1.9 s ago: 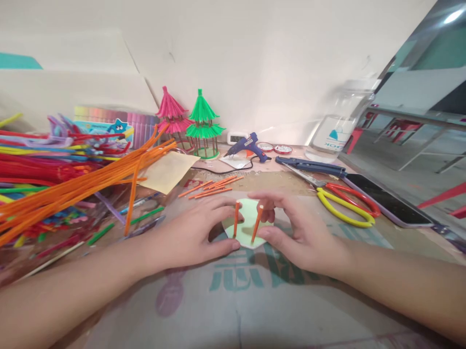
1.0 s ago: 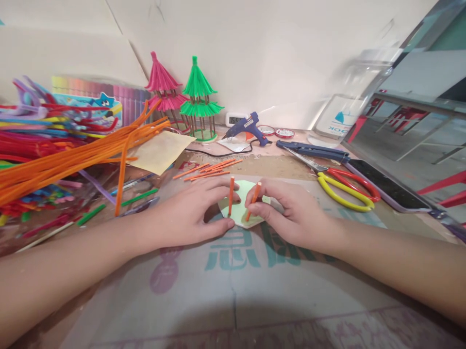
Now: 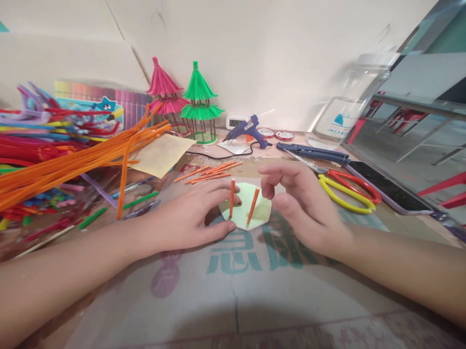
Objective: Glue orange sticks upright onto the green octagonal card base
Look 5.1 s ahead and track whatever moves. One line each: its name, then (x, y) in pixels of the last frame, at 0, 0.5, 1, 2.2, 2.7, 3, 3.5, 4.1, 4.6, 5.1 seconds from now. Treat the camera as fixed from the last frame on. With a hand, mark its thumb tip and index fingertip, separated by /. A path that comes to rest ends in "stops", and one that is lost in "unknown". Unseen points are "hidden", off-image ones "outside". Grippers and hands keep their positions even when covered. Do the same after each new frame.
green octagonal card base: (245, 206) (245, 205) (245, 205) (245, 206) (248, 207) (247, 209) (236, 198) stops
blue hot glue gun: (248, 129) (248, 129) (248, 129) (248, 129) (248, 129) (248, 129) (248, 129) (274, 113) (311, 199) (293, 220)
short orange stick: (253, 207) (253, 204) (252, 203) (254, 203) (253, 195) (251, 192) (245, 192) (246, 193) (234, 185) (234, 182)
left hand: (234, 225)/(245, 207) (234, 224)/(246, 205) (234, 223)/(242, 207) (235, 223)/(244, 205) (248, 217)/(249, 212) (253, 214)/(248, 219) (249, 214)/(243, 216) (248, 215)/(242, 217) (234, 204)/(231, 205) (236, 204)/(233, 204)
right hand: (273, 197)/(260, 176) (258, 183)/(256, 187) (245, 214)/(247, 212) (249, 214)/(248, 210) (244, 202)/(244, 209) (247, 207)/(248, 200) (265, 141)/(268, 132) (265, 131)/(269, 133) (290, 222)/(291, 216) (275, 240)/(295, 229)

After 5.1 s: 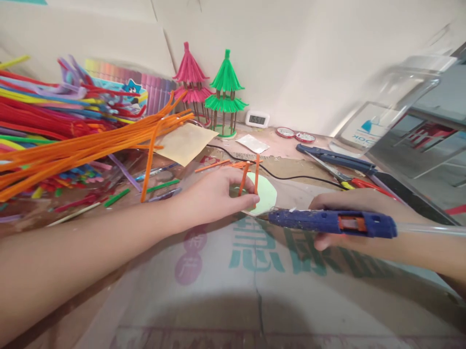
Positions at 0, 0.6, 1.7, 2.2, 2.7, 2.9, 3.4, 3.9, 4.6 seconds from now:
blue hot glue gun: (331, 222) (324, 218) (319, 218) (330, 215) (295, 128) (289, 114) (277, 119) (269, 125) (276, 127)
short orange stick: (256, 177) (257, 176) (257, 175) (256, 176) (254, 178) (252, 180) (257, 185) (257, 188) (261, 187)
left hand: (258, 200)/(253, 200) (258, 199)/(253, 198) (257, 198)/(255, 200) (258, 199)/(255, 199) (257, 199)/(253, 202) (255, 199)/(252, 200) (258, 203)/(254, 207) (262, 204)/(258, 210) (262, 206)/(261, 212)
right hand: (303, 241)/(319, 233) (297, 238)/(322, 232) (294, 236)/(317, 230) (302, 235)/(330, 230) unknown

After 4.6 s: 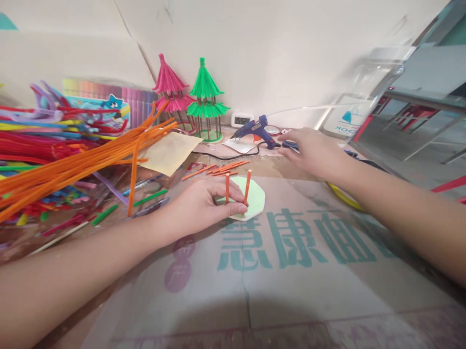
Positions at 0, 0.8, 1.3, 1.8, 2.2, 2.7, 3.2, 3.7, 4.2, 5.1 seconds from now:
short orange stick: (247, 189) (250, 188) (247, 190) (247, 197) (249, 198) (250, 196) (244, 194) (247, 200) stops
left hand: (247, 208)/(247, 214) (247, 209)/(250, 212) (247, 210)/(247, 214) (245, 217)/(242, 218) (240, 222)/(241, 216) (241, 222)/(244, 215) (238, 223)/(246, 196) (236, 220)/(242, 188) (238, 219)/(243, 195) (234, 219)/(242, 198)
right hand: (277, 152)/(273, 145) (257, 224)/(246, 223) (263, 211)/(269, 213) (239, 200)/(244, 214) (241, 201)/(244, 216) (242, 202)/(244, 216) (244, 198)/(239, 194) (265, 175)/(256, 170) (243, 200)/(242, 196) (248, 195)/(249, 201)

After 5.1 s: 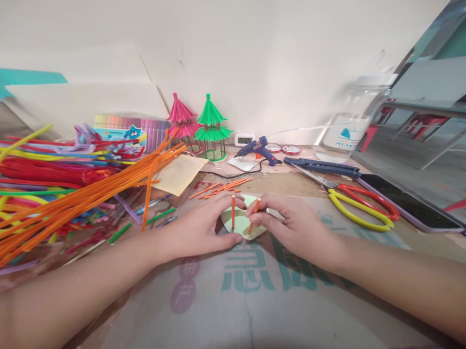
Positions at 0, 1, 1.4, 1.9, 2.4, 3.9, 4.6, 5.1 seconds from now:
green octagonal card base: (244, 216) (244, 221) (244, 216) (244, 216) (245, 216) (251, 219) (250, 219) (253, 221)
short orange stick: (254, 215) (248, 220) (248, 220) (248, 220) (248, 220) (263, 218) (261, 219) (260, 228)
left hand: (240, 237)/(248, 216) (238, 250)/(245, 213) (234, 240)/(243, 210) (242, 244)/(246, 208) (241, 241)/(245, 208) (257, 244)/(254, 217) (254, 246)/(256, 215) (253, 246)/(257, 213)
right hand: (252, 214)/(253, 220) (264, 196)/(269, 206) (269, 190)/(274, 211) (271, 187)/(273, 212) (266, 196)/(263, 205) (256, 224)/(261, 233) (255, 226)/(258, 238) (269, 197)/(270, 208)

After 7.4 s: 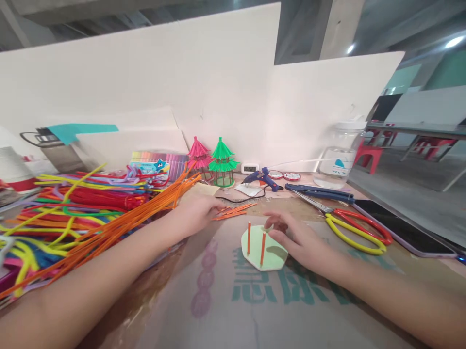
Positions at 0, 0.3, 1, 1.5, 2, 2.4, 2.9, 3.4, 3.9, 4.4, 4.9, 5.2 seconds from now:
green octagonal card base: (264, 248) (256, 251) (244, 232) stops
short orange stick: hidden hidden (228, 163) (252, 183) (288, 232) (289, 228) (287, 235) (285, 235) (267, 203) (274, 213) (223, 164) (218, 159)
left hand: (219, 211)/(225, 217) (227, 211)/(224, 204) (230, 164)/(226, 166) (252, 191)/(256, 184) (283, 236)/(285, 246) (287, 240)/(285, 253) (286, 239)/(287, 261) (285, 239)/(285, 258) (283, 214)/(277, 208) (285, 211)/(278, 232) (235, 147)/(226, 165) (229, 144)/(224, 162)
right hand: (268, 230)/(262, 217) (268, 249)/(258, 223) (264, 248)/(253, 231) (264, 244)/(254, 231) (287, 229)/(276, 234) (285, 227)/(280, 235) (291, 220)/(277, 197) (287, 215)/(281, 207) (286, 203)/(298, 211) (272, 227)/(272, 234) (282, 192)/(282, 187) (264, 180)/(265, 176)

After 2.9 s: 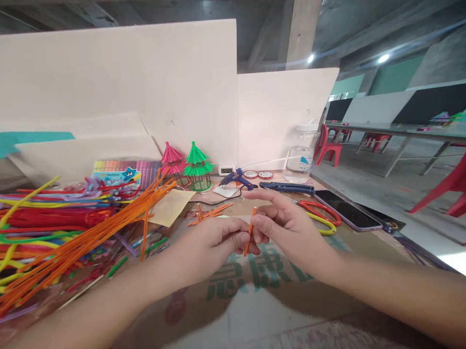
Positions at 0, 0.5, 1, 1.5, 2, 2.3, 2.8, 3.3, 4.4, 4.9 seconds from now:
blue hot glue gun: (237, 177) (237, 177) (237, 177) (237, 177) (237, 177) (235, 180) (245, 170) (259, 206) (264, 205) (264, 205)
short orange stick: (250, 232) (248, 232) (232, 205) (238, 214) (185, 173) (181, 169) (173, 166) (183, 174) (191, 179) hidden
left hand: (250, 236)/(253, 255) (250, 236)/(252, 253) (244, 214)/(242, 208) (245, 211)/(241, 231) (193, 157)/(191, 173) (187, 154)/(189, 171) (177, 145)/(183, 174) (186, 150)/(187, 177) (195, 153)/(193, 182) unknown
right hand: (250, 219)/(239, 199) (247, 214)/(244, 207) (248, 203)/(260, 209) (238, 226)/(239, 233) (254, 192)/(254, 188) (239, 182)/(241, 178) (240, 177)/(243, 183) (241, 220)/(245, 214) (244, 217)/(263, 225) (245, 218)/(264, 222)

